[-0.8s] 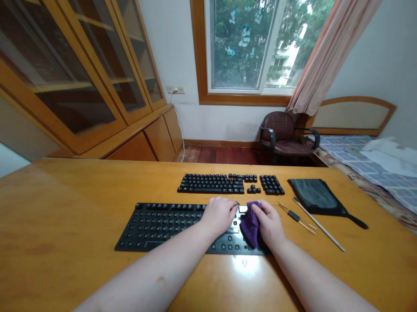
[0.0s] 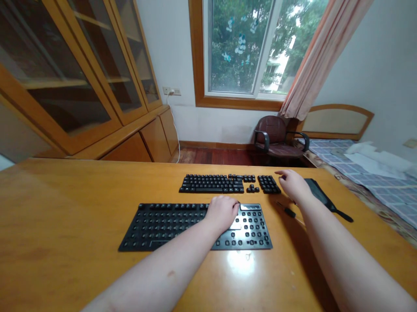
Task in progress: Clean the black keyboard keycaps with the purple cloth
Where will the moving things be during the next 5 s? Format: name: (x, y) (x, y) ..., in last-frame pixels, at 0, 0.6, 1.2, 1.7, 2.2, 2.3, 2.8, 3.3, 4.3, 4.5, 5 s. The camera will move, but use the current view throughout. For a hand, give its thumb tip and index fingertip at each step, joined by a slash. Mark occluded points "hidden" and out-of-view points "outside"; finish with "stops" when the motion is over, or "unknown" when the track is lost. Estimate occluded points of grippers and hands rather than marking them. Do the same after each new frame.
purple cloth: hidden hidden hidden hidden hidden (276, 167) (287, 173) (280, 173) hidden hidden (278, 173)
right hand: (281, 178)/(274, 174) (271, 174)/(270, 175) (274, 175)/(273, 175) (271, 175)/(272, 175) (269, 169)/(271, 171) (269, 168)/(271, 169) (279, 173)/(280, 172) (273, 175)/(273, 173) (272, 175)/(268, 172) (268, 174)/(266, 172) (274, 173)/(272, 173)

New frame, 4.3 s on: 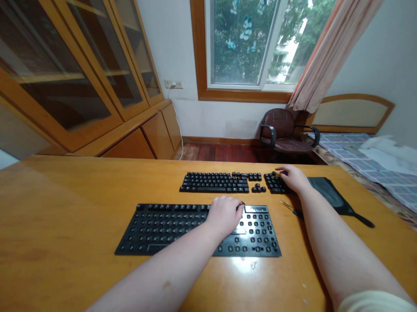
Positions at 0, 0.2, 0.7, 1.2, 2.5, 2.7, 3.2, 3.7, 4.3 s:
right hand: (280, 173)/(275, 170) (275, 172)/(273, 170) (282, 171)/(279, 171) (283, 173)/(277, 166) (290, 169)/(287, 165) (289, 169)/(287, 165) (283, 174)/(283, 171) (282, 176)/(280, 174) (286, 172)/(282, 169)

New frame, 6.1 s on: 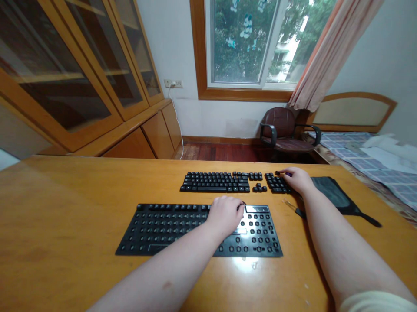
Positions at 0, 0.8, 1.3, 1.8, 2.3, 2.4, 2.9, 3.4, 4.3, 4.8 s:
purple cloth: (287, 173) (295, 172) (297, 174) (282, 187) (255, 212) (255, 211) (253, 210) (249, 200) (245, 201) (246, 201)
black keycap: hidden (289, 175) (292, 175) (274, 186) (243, 204) (243, 204) (243, 196) stops
left hand: (243, 206)/(243, 206) (244, 206)/(243, 206) (244, 207)/(243, 206) (247, 208)/(249, 203) (246, 207)/(250, 197) (246, 207)/(251, 198) (242, 202)/(244, 193) (243, 203)/(245, 195) (239, 198)/(242, 192) (242, 201)/(240, 199)
right hand: (285, 175)/(279, 173) (291, 174)/(290, 173) (294, 176)/(293, 176) unknown

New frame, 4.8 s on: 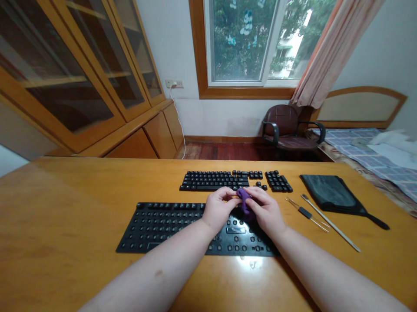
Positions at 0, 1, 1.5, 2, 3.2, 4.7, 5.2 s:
left hand: (241, 200)/(238, 198) (242, 199)/(241, 198) (241, 199)/(241, 198) (241, 198)/(241, 199) (241, 198)/(241, 196) (240, 197)/(244, 191) (241, 198)/(242, 189)
right hand: (246, 199)/(242, 191) (247, 199)/(240, 200) (246, 200)/(239, 195) (245, 200)/(237, 192) (247, 197)/(247, 195) stops

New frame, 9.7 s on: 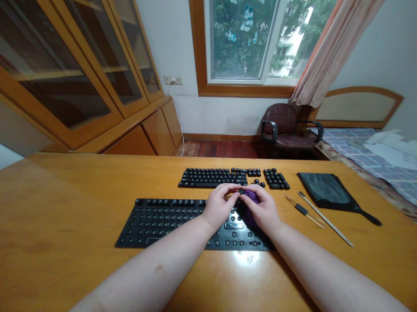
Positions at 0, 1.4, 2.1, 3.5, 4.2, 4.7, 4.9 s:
purple cloth: (250, 202) hidden (271, 207) (275, 210) stops
black keycap: (240, 192) hidden (261, 205) (266, 210) stops
left hand: (237, 194)/(241, 188) (248, 214)/(250, 202) (249, 214)/(250, 202) (249, 214)/(250, 202) (249, 214)/(250, 202) (249, 213)/(250, 202) (245, 204)/(249, 199)

